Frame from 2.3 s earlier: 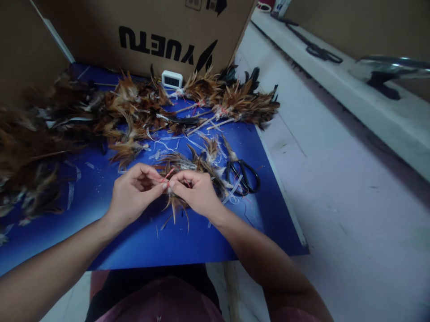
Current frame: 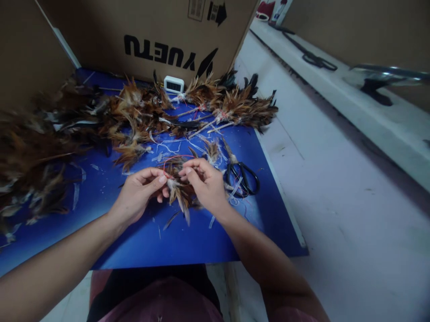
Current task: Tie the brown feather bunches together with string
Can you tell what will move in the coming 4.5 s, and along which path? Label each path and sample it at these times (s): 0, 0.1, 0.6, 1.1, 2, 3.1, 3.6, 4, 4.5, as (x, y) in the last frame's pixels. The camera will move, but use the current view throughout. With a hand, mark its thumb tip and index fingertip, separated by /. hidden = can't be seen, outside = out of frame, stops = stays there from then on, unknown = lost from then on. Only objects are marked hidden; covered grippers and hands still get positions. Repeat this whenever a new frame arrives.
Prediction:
brown feather bunch with red string: (178, 193) (177, 194) (176, 197) (169, 197) (168, 203) (175, 213) (175, 213) (175, 211) (177, 175)
black-handled scissors: (239, 174) (239, 174) (238, 169) (237, 169) (273, 181) (222, 215) (221, 217) (229, 210) (242, 175)
left hand: (171, 178)/(169, 179) (170, 177)/(169, 179) (169, 178)/(167, 181) (165, 175)/(161, 177) (168, 179)/(167, 183) (174, 188)/(168, 196) (175, 189)/(170, 198) (174, 185)/(169, 192) (160, 172)/(160, 170)
right hand: (186, 169)/(183, 168) (193, 165)/(189, 163) (243, 183)/(242, 180) (249, 186)/(247, 171) (265, 207)/(265, 177) (218, 244)/(212, 205) (213, 234)/(212, 213) (219, 222)/(218, 202) (238, 177)/(248, 165)

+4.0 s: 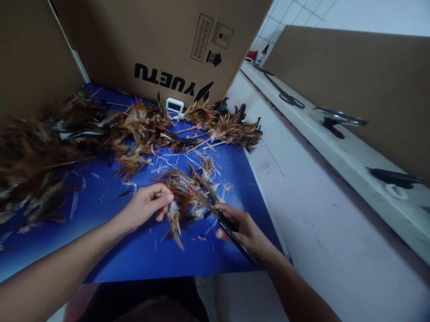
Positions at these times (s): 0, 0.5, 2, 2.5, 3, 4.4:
brown feather bunch with red string: (174, 220) (177, 187) (8, 193) hidden hidden hidden
black-handled scissors: (223, 221) (234, 189) (232, 194) (232, 193) (232, 192) (245, 204)
left hand: (175, 196)/(169, 202) (164, 183)/(162, 181) outside unknown
right hand: (214, 231)/(213, 213) (230, 190)/(238, 181) (235, 194)/(237, 188) (235, 194)/(236, 189) (237, 189)/(236, 189) (216, 191)/(211, 189)

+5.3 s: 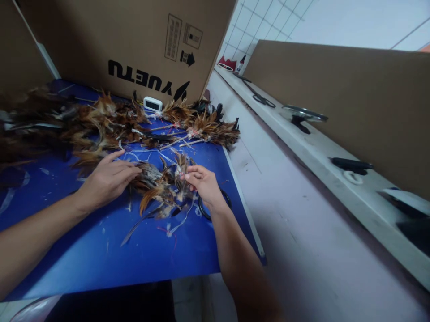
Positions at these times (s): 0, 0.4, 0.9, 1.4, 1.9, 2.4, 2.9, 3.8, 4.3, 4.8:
left hand: (136, 176)/(141, 175) (138, 176)/(142, 173) (178, 170)/(171, 173) (180, 174)/(178, 175) (174, 182)/(173, 188) (174, 182)/(176, 182) (172, 182)/(172, 190) (171, 184)/(169, 194) (179, 179)/(176, 172) (172, 182)/(174, 188)

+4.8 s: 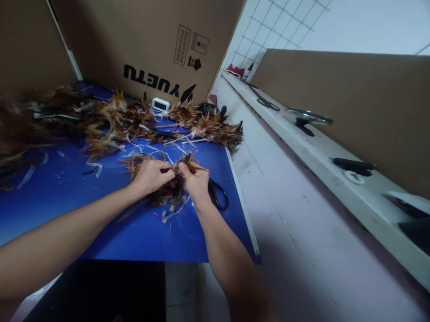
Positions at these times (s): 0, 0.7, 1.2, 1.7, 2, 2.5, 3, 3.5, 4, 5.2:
brown feather bunch with white base: (187, 165) (187, 163) (186, 163) (190, 161) (188, 162) (187, 163) (172, 155) (172, 159) (167, 156) (161, 154)
left hand: (171, 171)/(172, 178) (173, 173)/(171, 181) (170, 173)/(169, 183) (174, 167)/(175, 162) (173, 170)/(174, 173) (177, 169)/(173, 179) (176, 165)/(170, 168) (176, 168)/(170, 170) (175, 164)/(169, 168) (172, 163)/(168, 166)
right hand: (180, 162)/(179, 169) (181, 162)/(180, 169) (181, 163)/(181, 169) (185, 159)/(183, 166) (183, 160)/(182, 168) (183, 161)/(185, 169) (180, 164)/(179, 167) (175, 169)/(174, 173) (179, 168)/(179, 171) (178, 167)/(178, 171)

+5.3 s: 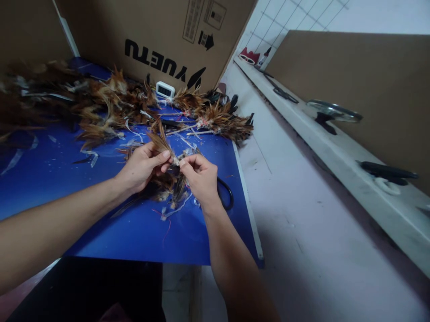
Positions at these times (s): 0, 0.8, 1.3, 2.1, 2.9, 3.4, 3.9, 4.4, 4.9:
brown feather bunch with white base: (161, 144) (159, 147) (158, 150) (155, 149) (157, 155) (158, 158) (155, 149) (158, 156) (159, 155)
right hand: (181, 161)/(181, 166) (180, 161)/(179, 160) (181, 163)/(179, 166) (181, 163)/(185, 158) (184, 165)/(178, 167) (188, 165)/(183, 165) (181, 163)/(178, 161) (189, 163)/(183, 168) (192, 165)/(187, 171)

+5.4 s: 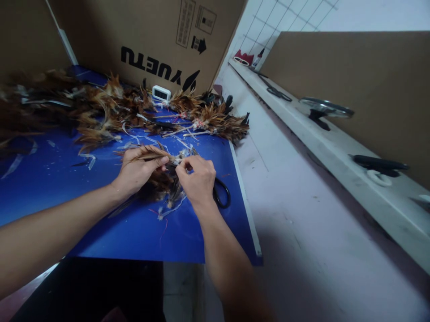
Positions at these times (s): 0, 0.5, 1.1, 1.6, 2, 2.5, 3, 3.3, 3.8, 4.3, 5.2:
left hand: (171, 158)/(168, 156) (172, 159)/(169, 159) (172, 159)/(162, 168) (174, 161)/(165, 169) (172, 159)/(164, 166) (173, 162)/(162, 171) (172, 159)/(163, 168) (172, 160)/(163, 168) (172, 159)/(163, 168) (172, 158)/(163, 167) (170, 155)/(161, 161)
right hand: (186, 164)/(181, 169) (179, 164)/(172, 162) (172, 167)/(170, 168) (174, 169)/(172, 170) (171, 169)/(171, 168) (173, 170)/(169, 169) (172, 168)/(171, 167) (175, 170)/(173, 168) (174, 169)/(171, 169) (173, 171)/(172, 169) (170, 170)/(169, 168)

